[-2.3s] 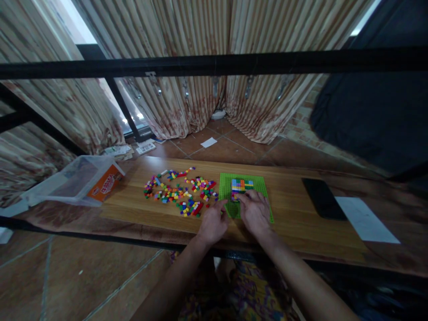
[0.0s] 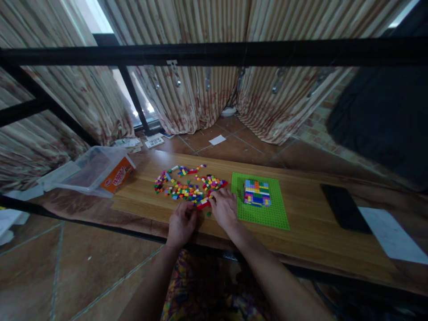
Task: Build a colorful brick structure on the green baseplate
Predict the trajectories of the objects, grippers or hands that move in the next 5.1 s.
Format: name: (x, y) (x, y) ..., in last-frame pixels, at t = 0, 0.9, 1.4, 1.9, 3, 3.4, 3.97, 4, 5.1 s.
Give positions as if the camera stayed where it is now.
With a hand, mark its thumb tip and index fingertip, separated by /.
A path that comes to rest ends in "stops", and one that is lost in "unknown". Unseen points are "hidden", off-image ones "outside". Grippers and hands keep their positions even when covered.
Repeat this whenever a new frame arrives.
small light blue brick: hidden hidden hidden (208, 210) (206, 211) (239, 198) (247, 197) (247, 197) (247, 193)
left hand: (194, 211)/(195, 207) (175, 204)/(173, 200) (178, 201)/(177, 201) (210, 214)/(208, 210) (211, 213)/(207, 210) (240, 198)/(240, 197) (248, 200)/(247, 197) (248, 200)/(247, 197) (246, 194)/(248, 199)
right hand: (211, 198)/(211, 198) (217, 201)/(212, 200) (218, 200)/(213, 199) (208, 209)/(206, 209) (219, 205)/(213, 201) (260, 223)/(255, 220) (283, 225)/(277, 222) (283, 225)/(278, 222) (266, 196)/(264, 194)

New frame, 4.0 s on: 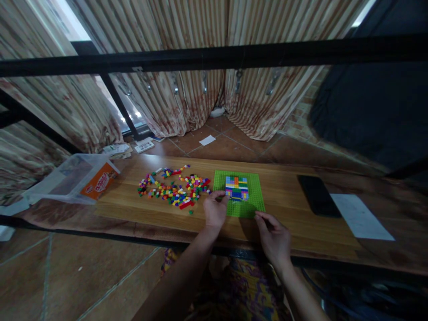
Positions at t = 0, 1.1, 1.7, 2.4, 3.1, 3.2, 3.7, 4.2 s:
green baseplate with brick structure: (239, 193) (239, 193) (239, 195) (245, 207) (229, 208) stops
left hand: (228, 196)/(227, 194) (225, 191)/(228, 195) (145, 214)/(148, 214) (194, 228)/(191, 212) (188, 206)/(178, 193) (188, 205)/(178, 191) (159, 195)/(154, 187) (156, 195)/(153, 192)
right hand: (258, 217)/(255, 214) (245, 191)/(244, 190) (219, 184)/(221, 177) (224, 199)/(226, 186) (210, 198)/(215, 186) (212, 191)/(214, 183) (204, 186)/(206, 180) (200, 189)/(199, 187)

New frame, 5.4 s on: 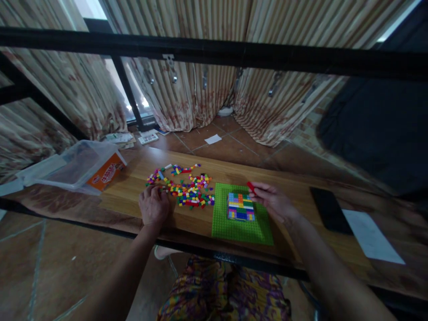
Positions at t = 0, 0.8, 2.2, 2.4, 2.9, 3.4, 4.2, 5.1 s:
long red brick: (251, 187) (234, 193) stops
long red brick: (192, 203) (192, 203) (192, 203) (192, 203) (192, 203) (196, 201) (232, 208) (238, 194)
left hand: (164, 191)/(162, 188) (164, 191)/(161, 188) (164, 192)/(163, 189) (164, 192)/(163, 189) (163, 192)/(163, 189) (162, 192)/(162, 188) (227, 209)/(232, 205) (231, 191)/(233, 189)
right hand: (254, 189)/(250, 185) (239, 194)/(232, 194) (229, 220)/(219, 218) (225, 214)/(216, 211) (197, 207)/(195, 204) (198, 202)/(198, 203) (240, 212)/(236, 210) (244, 194)/(244, 193)

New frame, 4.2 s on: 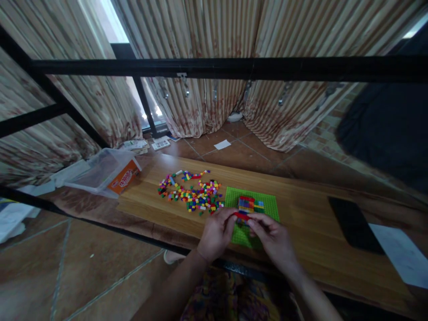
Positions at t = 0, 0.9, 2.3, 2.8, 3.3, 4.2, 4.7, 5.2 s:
long red brick: (241, 216) (248, 201) (242, 203) stops
long light blue brick: (171, 181) (171, 181) (171, 181) (171, 181) (171, 183) (200, 177) (268, 195) (259, 203)
left hand: (236, 217)/(241, 213) (240, 198)/(243, 196) (175, 206)/(176, 199) (154, 203)/(154, 197) stops
right hand: (249, 221)/(246, 218) (254, 201)/(254, 201) (239, 201)/(241, 197) (204, 183)/(201, 179) (174, 186)/(171, 184) (204, 181)/(204, 179) (269, 202)/(270, 198) (263, 205)/(268, 208)

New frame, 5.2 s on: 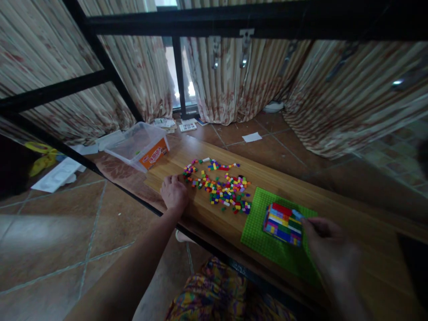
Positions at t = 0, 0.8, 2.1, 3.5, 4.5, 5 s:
long light blue brick: (298, 216) (293, 219) (291, 219) (288, 215) (288, 219) (285, 220)
right hand: (303, 219)/(307, 224) (294, 223)/(297, 211) (288, 223)/(286, 212) (287, 222)/(282, 204) (288, 209)/(279, 210) (286, 211)/(277, 210)

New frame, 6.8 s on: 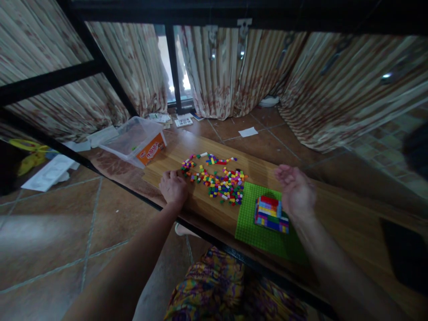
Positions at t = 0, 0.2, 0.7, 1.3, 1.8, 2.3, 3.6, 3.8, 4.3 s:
long light blue brick: (280, 209) (280, 209) (280, 209) (280, 209) (280, 208) (307, 220) (314, 219) (314, 219) (307, 217)
left hand: (178, 178)/(178, 173) (178, 178)/(178, 173) (178, 178)/(177, 174) (178, 178)/(177, 173) (178, 177)/(177, 172) (176, 176)/(174, 171) (271, 207)/(275, 199) (272, 207)/(276, 202) (265, 219)/(261, 201)
right hand: (294, 169)/(281, 170) (291, 170)/(278, 172) (268, 176)/(256, 174) (300, 167)/(281, 167) (277, 211)/(280, 205) (305, 224)/(302, 220) (284, 219)/(273, 206) (287, 217)/(276, 205) (312, 220)/(308, 221)

